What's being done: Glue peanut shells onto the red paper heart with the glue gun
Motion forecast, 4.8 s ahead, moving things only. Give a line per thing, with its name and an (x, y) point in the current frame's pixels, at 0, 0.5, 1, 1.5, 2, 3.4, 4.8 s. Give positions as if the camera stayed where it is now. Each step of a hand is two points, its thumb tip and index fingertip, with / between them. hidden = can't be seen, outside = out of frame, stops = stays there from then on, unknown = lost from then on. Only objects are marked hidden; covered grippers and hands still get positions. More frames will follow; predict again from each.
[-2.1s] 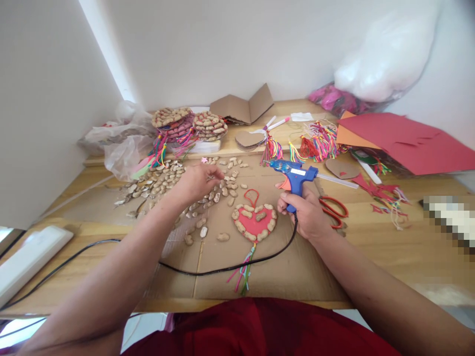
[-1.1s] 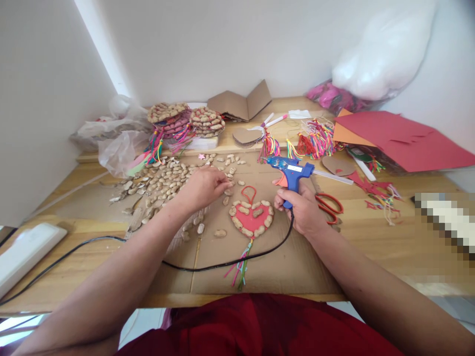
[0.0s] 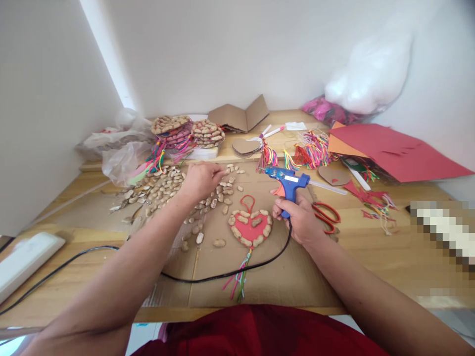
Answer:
peanut shell: hidden hidden (240, 176) (253, 217) (260, 229) hidden (257, 231)
left hand: (225, 173)/(224, 177) (237, 170)/(238, 171) (244, 177)/(240, 180) (254, 221)/(249, 218) (259, 228)/(255, 233) (255, 230)/(264, 228) (208, 204)/(212, 204)

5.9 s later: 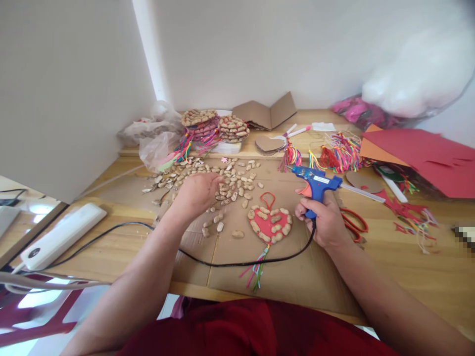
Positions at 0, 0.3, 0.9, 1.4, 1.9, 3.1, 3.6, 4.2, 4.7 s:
left hand: (221, 180)/(223, 186) (229, 195)/(237, 190) (236, 200)/(239, 195) (223, 190)/(228, 189) (235, 201)/(238, 201) (238, 206)/(249, 201) (240, 209)/(241, 207) (233, 201)/(237, 202) (233, 203)/(234, 206)

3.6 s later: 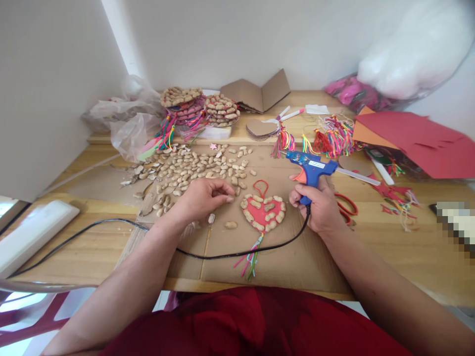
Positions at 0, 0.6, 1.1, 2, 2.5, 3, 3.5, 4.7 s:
left hand: (232, 199)/(233, 197) (224, 191)/(229, 191) (224, 193)/(226, 196) (227, 200)/(228, 199) (199, 167)/(196, 177) (193, 167)/(191, 170) (202, 177)/(208, 175) (175, 174)/(177, 177)

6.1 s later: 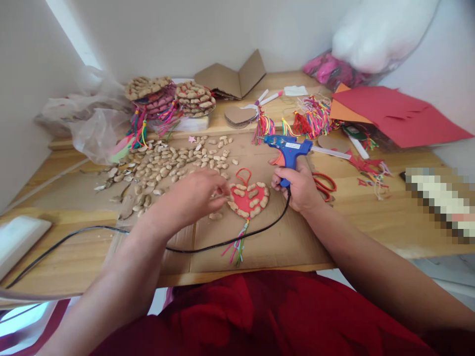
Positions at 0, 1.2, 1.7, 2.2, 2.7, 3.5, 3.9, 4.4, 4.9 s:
peanut shell: (229, 196) (241, 199) stops
left hand: (222, 196)/(224, 196) (239, 194)/(240, 199) (242, 197)/(244, 203) (226, 183)/(228, 186) (233, 188)/(236, 191) (231, 176)/(227, 183) (234, 179)/(237, 179) (236, 181)/(234, 184) (233, 180)/(236, 183)

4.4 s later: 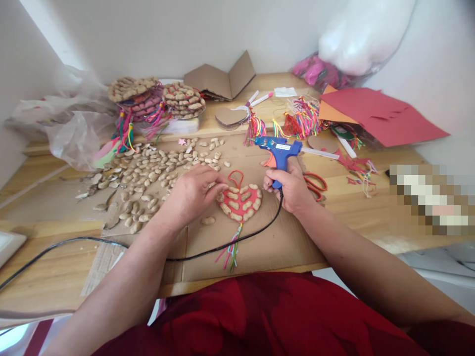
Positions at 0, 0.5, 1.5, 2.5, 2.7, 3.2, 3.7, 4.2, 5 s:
left hand: (227, 184)/(225, 187) (224, 183)/(228, 186) (243, 195)/(245, 197) (241, 190)/(244, 193) (240, 191)/(240, 194) (247, 194)/(242, 195) (244, 187)/(240, 190) (222, 191)/(224, 187) (221, 199)/(223, 181)

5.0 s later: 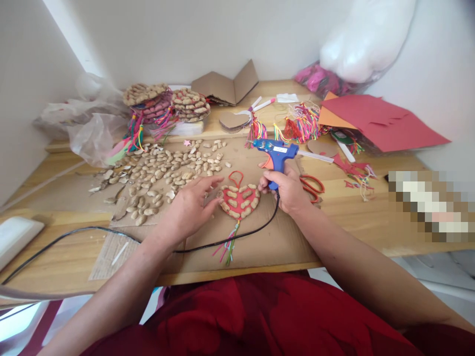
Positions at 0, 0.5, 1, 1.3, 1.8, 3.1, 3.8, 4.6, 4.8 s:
blue hot glue gun: (278, 154) (277, 155) (277, 155) (278, 155) (278, 155) (278, 156) (281, 155) (250, 152) (249, 153)
peanut shell: (232, 195) (232, 195) (232, 195) (232, 195) (232, 195) (232, 196) (232, 194) (221, 189) (221, 190)
left hand: (220, 197)/(223, 180) (230, 209)/(230, 183) (230, 213)/(231, 179) (231, 215)/(235, 188) (220, 185)/(220, 189) (229, 195)/(229, 196) (230, 194)/(230, 196) (225, 191)/(229, 187) (224, 191)/(226, 193)
right hand: (263, 171)/(262, 166) (263, 172)/(263, 166) (263, 174)/(264, 167) (263, 173)/(264, 167) (265, 172)/(266, 168) (264, 173)/(267, 170) (266, 170)/(266, 165) (223, 184)/(229, 159) (223, 186)/(228, 164)

